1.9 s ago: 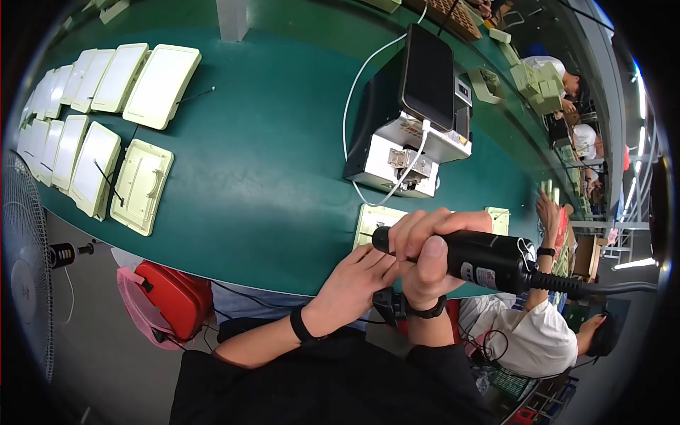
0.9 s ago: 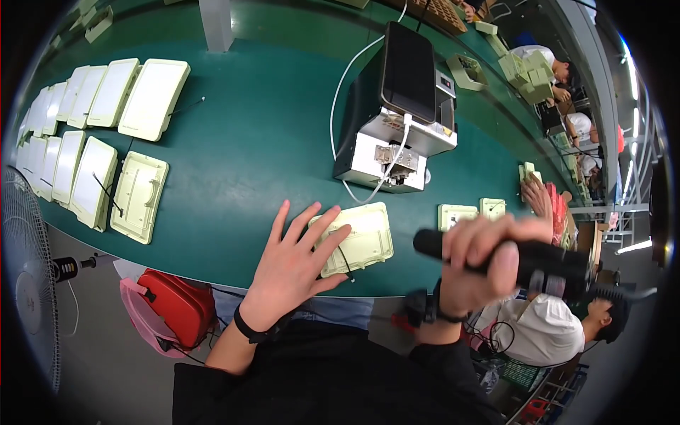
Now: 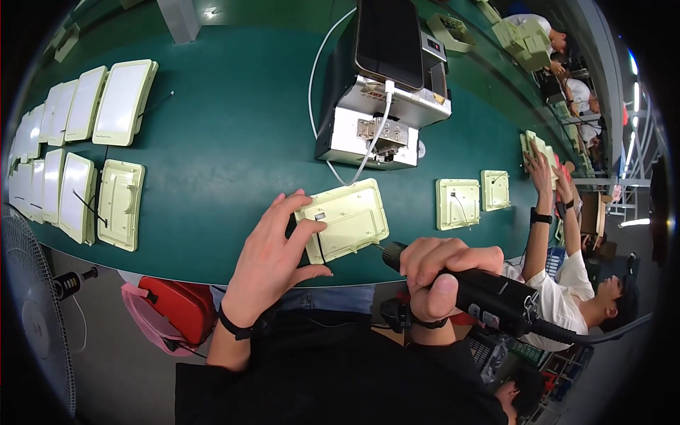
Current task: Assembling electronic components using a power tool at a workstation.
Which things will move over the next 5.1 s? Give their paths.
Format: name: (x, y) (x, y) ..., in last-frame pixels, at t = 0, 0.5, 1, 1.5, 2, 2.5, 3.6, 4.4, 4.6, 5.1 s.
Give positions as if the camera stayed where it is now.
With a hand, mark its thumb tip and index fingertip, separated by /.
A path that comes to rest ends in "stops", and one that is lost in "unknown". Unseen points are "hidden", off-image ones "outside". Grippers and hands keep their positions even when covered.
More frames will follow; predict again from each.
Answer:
black electric screwdriver: (470, 289) (529, 166) (536, 189) (467, 310) (424, 326) (477, 307) (568, 166) (549, 250) (548, 253) (560, 303)
pale green panel with white face: (342, 220) (341, 224) (340, 223) (340, 232) (341, 230) (338, 241) (100, 206) (109, 209) stops
left hand: (326, 271)/(320, 226) (328, 270)/(312, 228) (321, 258)/(314, 227) (321, 266)/(326, 226) (324, 267)/(334, 223) (321, 279)/(335, 237) (104, 239)/(99, 223) (115, 245)/(95, 231) (119, 249)/(84, 243) (289, 248)/(294, 209)
right hand: (446, 281)/(461, 256) (524, 136)/(536, 112) (532, 149)/(546, 121) (457, 325)/(482, 284) (389, 344)/(412, 303) (464, 323)/(491, 288) (575, 145)/(579, 135) (568, 249)/(571, 224) (564, 250)/(567, 225) (574, 310)/(573, 283)

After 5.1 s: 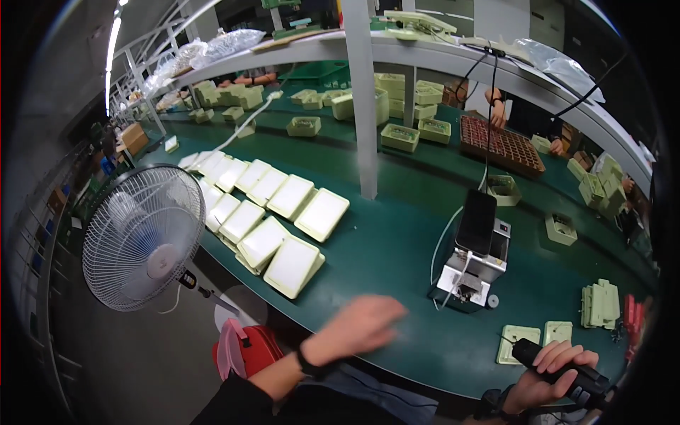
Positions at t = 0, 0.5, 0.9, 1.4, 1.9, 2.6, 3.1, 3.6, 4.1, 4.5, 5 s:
black electric screwdriver: (561, 371) (549, 331) (512, 274) (485, 306) (494, 299) (508, 290) (507, 311) (514, 307) (516, 299) (518, 333) (517, 336)
pale green panel with black wire: (517, 343) (479, 342) (439, 335) (436, 340) (435, 339) (437, 338) (437, 340) (437, 339) (437, 334) stops
left hand: (389, 338)/(404, 313) (445, 390)/(470, 366) (406, 375)/(426, 357) (405, 369)/(420, 364) (405, 368)/(420, 363) (401, 378)/(421, 361) (399, 380)/(421, 361) (399, 381)/(423, 360) stops
right hand: (573, 371)/(575, 356) (538, 321)/(551, 305) (495, 259)/(510, 252) (469, 299)/(486, 291) unknown

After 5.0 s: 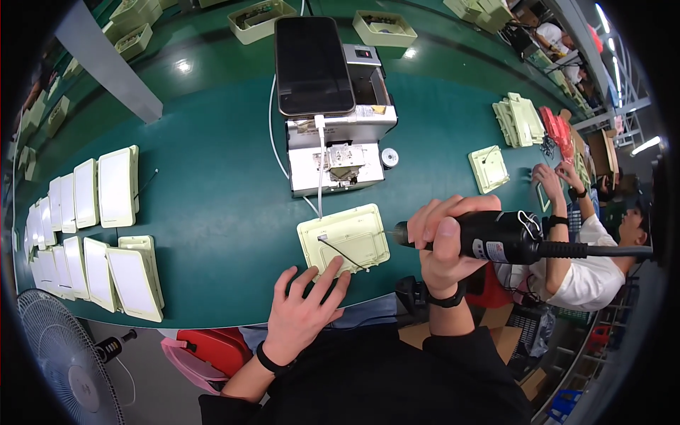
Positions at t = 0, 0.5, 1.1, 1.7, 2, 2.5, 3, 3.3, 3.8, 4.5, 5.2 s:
black electric screwdriver: (474, 236) (463, 146) (398, 269) (382, 274) (484, 204) (492, 271) (469, 296) (468, 292) (469, 177) (409, 327) (409, 323)
pale green panel with black wire: (343, 241) (352, 244) (341, 246) (338, 245) (341, 250) (343, 246) (352, 244) (354, 242) (336, 252) (327, 251) hidden
left hand: (334, 309)/(344, 274) (339, 303)/(347, 277) (335, 296)/(339, 281) (336, 296)/(337, 284) (343, 297)/(342, 275) (331, 281)/(332, 266) (328, 282)/(332, 268) (326, 282)/(332, 267) (328, 284)/(329, 272) (327, 284)/(326, 274) unknown
right hand: (439, 217)/(456, 206) (392, 121)/(416, 100) (348, 263)/(372, 226) (333, 274)/(361, 239) (462, 161)/(494, 127) (487, 264)/(505, 234) (444, 291)/(461, 266) (435, 288)/(458, 267) (432, 148)/(452, 116) (381, 342)/(406, 295) (384, 338)/(408, 296)

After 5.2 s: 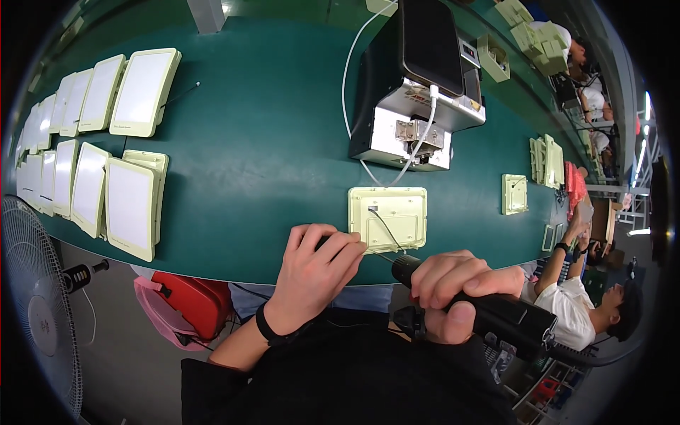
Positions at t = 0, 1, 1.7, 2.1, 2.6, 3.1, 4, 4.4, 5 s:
black electric screwdriver: (480, 308) (472, 304) (490, 274) (482, 262) (489, 265) (483, 271) (484, 255) (484, 251) (477, 245)
pale green panel with black wire: hidden (385, 222) (223, 130) (212, 61) stops
pale green panel with white face: (101, 93) (101, 93) (101, 93) (101, 93) (101, 93) (101, 93) (101, 93) (101, 93) (165, 24)
pale green panel with white face: (89, 188) (89, 188) (89, 188) (89, 188) (89, 188) (89, 188) (89, 188) (89, 188) (120, 120)
pale green panel with white face: (65, 176) (65, 176) (65, 176) (65, 176) (65, 176) (65, 176) (64, 164) (69, 116) (93, 39)
pale green panel with white face: (75, 102) (75, 102) (75, 102) (75, 102) (75, 102) (75, 102) (75, 102) (99, 58) (141, 4)
pale green panel with white face: (48, 178) (48, 178) (48, 178) (48, 178) (48, 178) (48, 178) (47, 161) (52, 110) (82, 26)
pale green panel with white face: hidden hidden (43, 113) (43, 113) (43, 113) (43, 113) (43, 113) (59, 63) hidden
pale green panel with white face: hidden hidden hidden hidden hidden hidden (40, 162) (48, 117) (70, 58)
right hand: (457, 320)/(479, 282) (449, 315)/(467, 278) (480, 267)/(485, 244) (472, 254)/(478, 232) (478, 258)/(491, 235) (473, 263)/(487, 242) (486, 247)/(496, 220) (484, 241)/(493, 217) (475, 234)/(481, 212)

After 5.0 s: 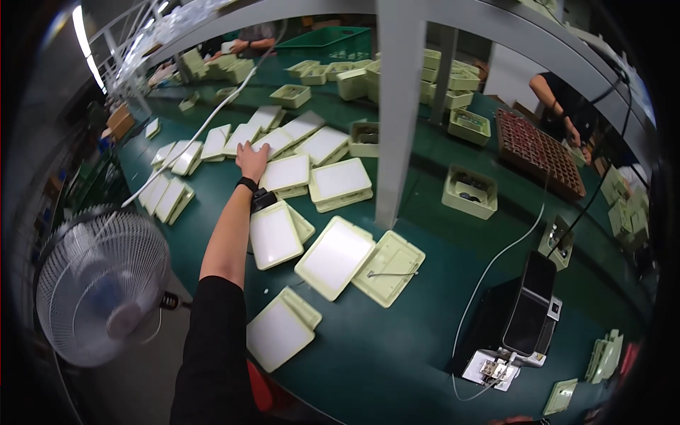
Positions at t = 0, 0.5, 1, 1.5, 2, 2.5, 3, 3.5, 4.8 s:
pale green panel with white face: (278, 334) (278, 334) (278, 334) (278, 334) (278, 334) (278, 334) (278, 334) (278, 334) (400, 258)
pale green panel with black wire: (389, 268) (389, 268) (389, 268) (389, 268) (389, 268) (389, 268) (436, 269) (470, 188) (468, 155)
pale green panel with white face: (335, 257) (335, 257) (335, 257) (335, 257) (335, 257) (315, 242) (405, 250) (437, 170) (434, 138)
pale green panel with white face: (340, 181) (345, 171) (345, 171) (356, 153) (391, 129) (315, 113) stops
pale green panel with white face: (274, 234) (287, 196) (309, 191) (317, 165) (344, 147) (294, 130) stops
pale green panel with white face: (285, 173) (250, 138) stops
pale green panel with white face: (322, 145) (270, 119) stops
pale green panel with white face: (273, 145) (213, 125) stops
pale green panel with white face: (303, 126) (237, 109) stops
pale green panel with white face: (242, 138) (245, 125) (209, 125) stops
left hand: (266, 146)/(246, 142) (250, 124)/(238, 123) (299, 201)/(289, 170) (324, 161)/(318, 145) (333, 142)/(324, 129) (312, 281)/(306, 215) (396, 292)/(419, 242) (454, 207)/(454, 162) (388, 298)/(409, 250)
right hand: outside/(513, 418) (479, 423)/(493, 416) outside outside outside outside outside outside outside

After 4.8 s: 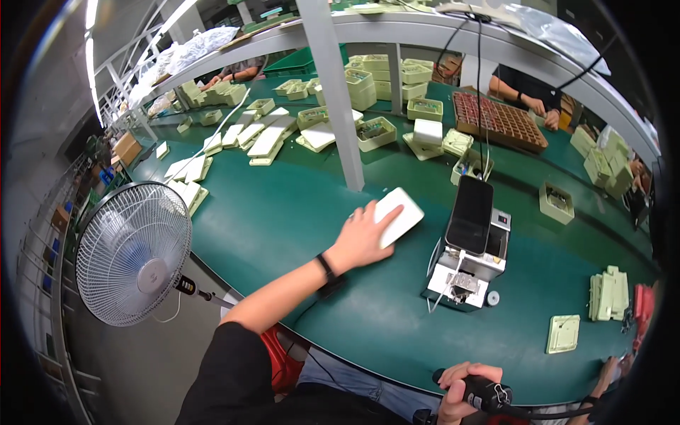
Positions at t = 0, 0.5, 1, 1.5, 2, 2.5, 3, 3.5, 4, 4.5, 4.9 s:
black electric screwdriver: (476, 390) (475, 379) (482, 364) (488, 350) (433, 370) (482, 334) hidden hidden hidden hidden hidden
pale green panel with white face: (395, 217) (414, 160) stops
pale green panel with white face: (266, 141) (266, 141) (261, 149) (298, 154) (339, 147) stops
pale green panel with white face: (191, 194) (191, 194) (191, 194) (191, 194) (191, 194) (191, 194) (191, 194) (188, 197) (200, 192) (200, 192) (207, 186)
left hand: (390, 247)/(399, 205) (331, 192)/(337, 196) (254, 147)/(240, 150) (297, 161)/(282, 159) (338, 154)/(330, 146) (218, 205)/(206, 196) (175, 206)/(163, 216) (163, 202)/(160, 204) (175, 189)/(156, 198) (184, 188)/(174, 193) (195, 178)/(185, 177)
right hand: (448, 390)/(475, 368) (450, 393)/(478, 360) (447, 368)/(446, 350) (440, 366)/(443, 349) (419, 374)/(418, 357) (447, 362)/(451, 334) (482, 367)/(470, 341) (497, 345)/(472, 327) (462, 341)/(443, 322) (463, 344)/(448, 326) (468, 344)/(454, 328)

